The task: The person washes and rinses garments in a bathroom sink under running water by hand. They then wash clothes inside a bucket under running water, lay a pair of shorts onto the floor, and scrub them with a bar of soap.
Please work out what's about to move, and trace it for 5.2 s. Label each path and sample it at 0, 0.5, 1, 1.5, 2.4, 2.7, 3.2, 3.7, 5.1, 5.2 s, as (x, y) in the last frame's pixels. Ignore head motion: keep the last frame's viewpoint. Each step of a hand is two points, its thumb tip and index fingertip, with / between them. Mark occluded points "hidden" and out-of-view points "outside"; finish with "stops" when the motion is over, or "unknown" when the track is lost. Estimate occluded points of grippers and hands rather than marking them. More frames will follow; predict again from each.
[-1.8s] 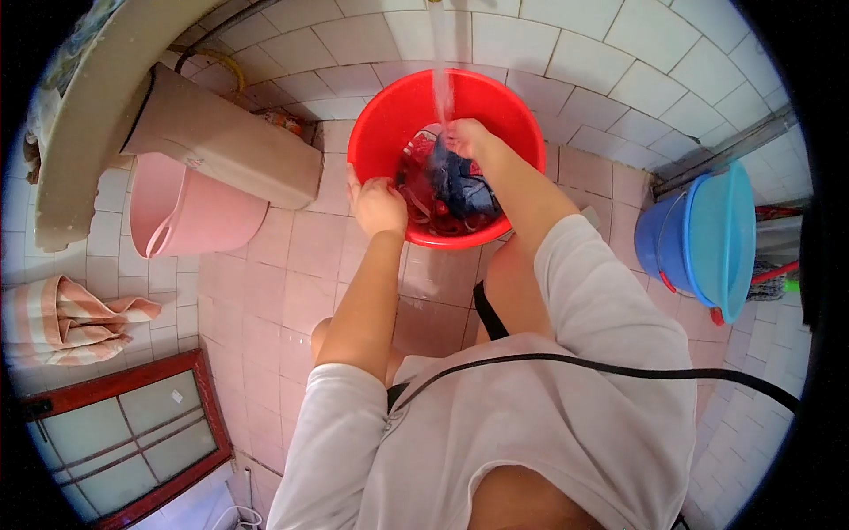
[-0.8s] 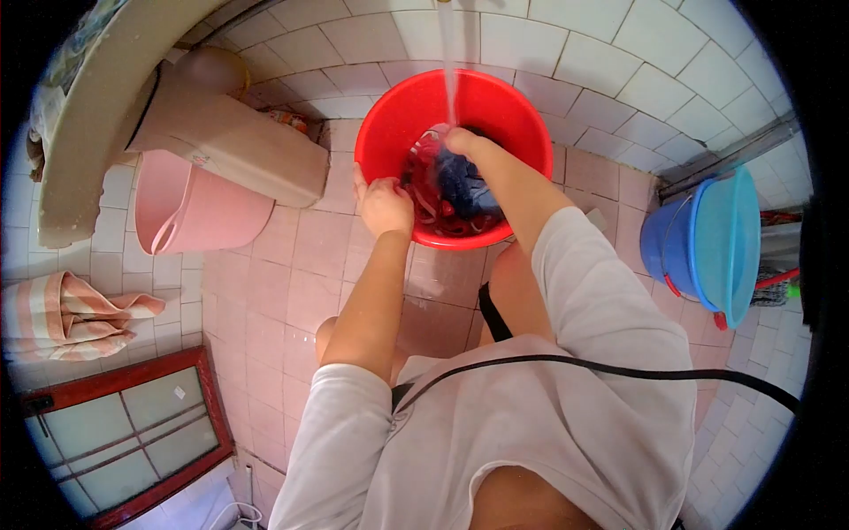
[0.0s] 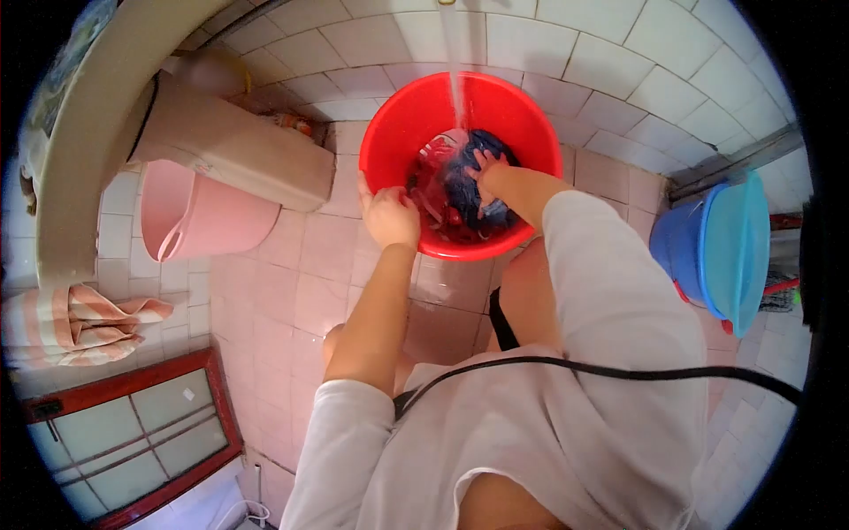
right hand: (485, 217)/(468, 166) (463, 165)/(456, 154) (443, 134)/(437, 131) (450, 135)/(441, 127) (450, 130)/(441, 124) stops

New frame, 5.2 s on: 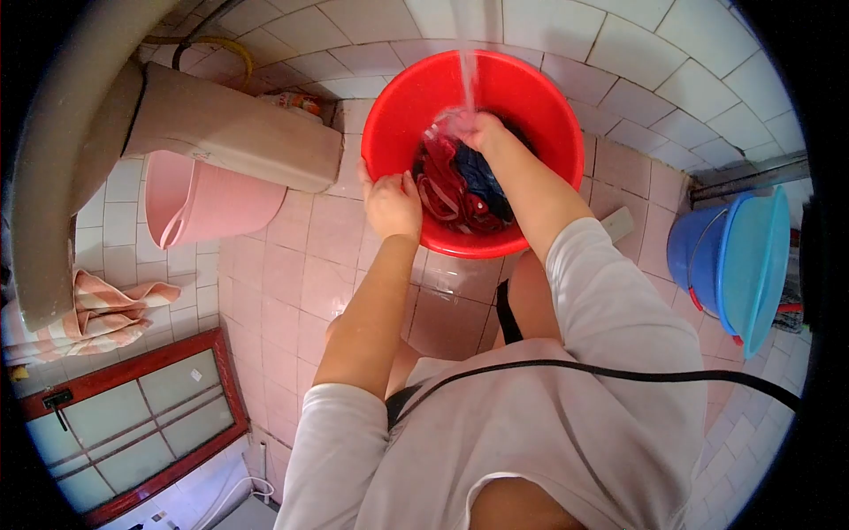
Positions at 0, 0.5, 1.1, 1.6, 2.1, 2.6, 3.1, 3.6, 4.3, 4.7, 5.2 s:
dark blue garment: (483, 179) (483, 179) (497, 133) (489, 129) (492, 139) (495, 160) (497, 152) (492, 174) stops
right hand: (461, 107)/(450, 105) (460, 110)/(451, 106) (448, 199)/(438, 167) (453, 190)/(440, 158) (460, 192)/(434, 194) (505, 205)/(473, 166) (476, 181)/(462, 163) (515, 180)/(513, 160) (609, 313)/(608, 309) (503, 354)/(505, 343) (458, 346)/(452, 333)

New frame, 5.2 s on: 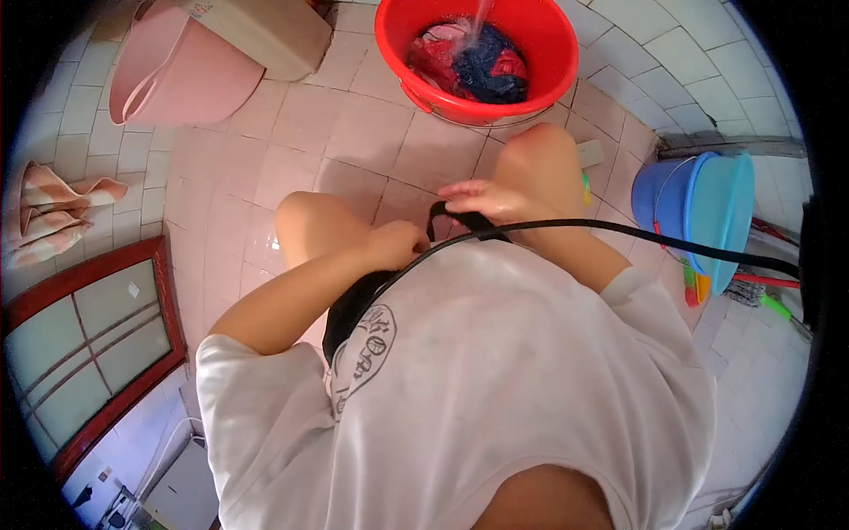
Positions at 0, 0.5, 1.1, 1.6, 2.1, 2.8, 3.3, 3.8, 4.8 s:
red shorts with white trim: (434, 66) (434, 66) (434, 66) (434, 66) (434, 66) (434, 66) (434, 66) (434, 66) (534, 14)
left hand: (427, 259)/(422, 249) (425, 254)/(419, 247) (420, 274)/(407, 266) (365, 341)/(368, 333) (381, 29)/(350, 15) (390, 39)/(375, 39) (391, 38)/(375, 40) (389, 41)/(375, 41) (393, 37)/(372, 23)
right hand: (449, 206)/(439, 199) (446, 262)/(448, 257) (461, 247)/(449, 242) (416, 275)/(413, 275) outside unknown

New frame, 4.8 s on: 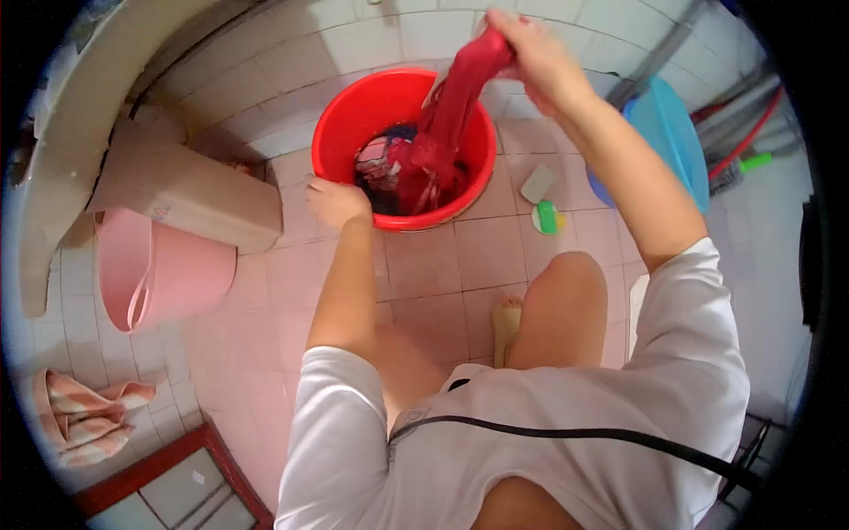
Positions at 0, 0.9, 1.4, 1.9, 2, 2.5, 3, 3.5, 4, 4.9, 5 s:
red plastic bucket: (405, 148) (423, 165) stops
red shorts with white trim: (444, 126) (666, 293) (562, 287) (557, 266) (564, 267) (585, 264) (537, 280) (577, 281) (545, 298) (587, 277) (595, 272)
left hand: (337, 183)/(314, 179) (457, 203)/(452, 187) (530, 270)/(532, 250) (558, 318)/(554, 313) (572, 320)/(569, 315) (554, 301)/(560, 287) (465, 234)/(456, 233) (500, 279)/(507, 263) (511, 323)/(508, 299) (516, 232)/(511, 232) (510, 233)/(506, 217)
right hand: (490, 24)/(482, 38) (752, 244)/(739, 220) (582, 277)/(566, 279) (511, 259)/(509, 257) (521, 250)/(521, 247) (563, 265)/(562, 253) (531, 271)/(534, 273) (604, 249)/(602, 240) (580, 311)/(583, 313) (617, 243)/(615, 232) (626, 233)/(622, 220)

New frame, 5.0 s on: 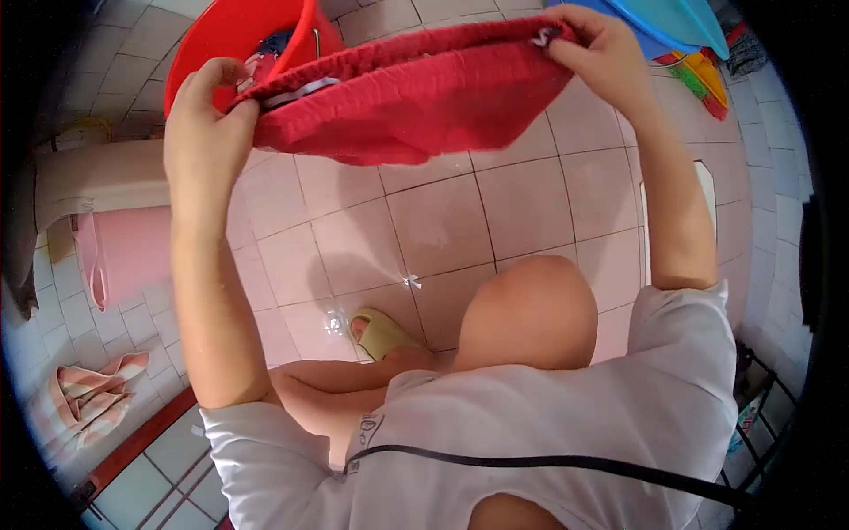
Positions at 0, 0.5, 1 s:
red shorts with white trim: (405, 99) (462, 194) (466, 193)
left hand: (240, 98)/(241, 80) (440, 297)/(439, 266) (419, 255)/(390, 204)
right hand: (559, 49)/(541, 27) (560, 230)/(548, 217) (511, 164)/(505, 140)

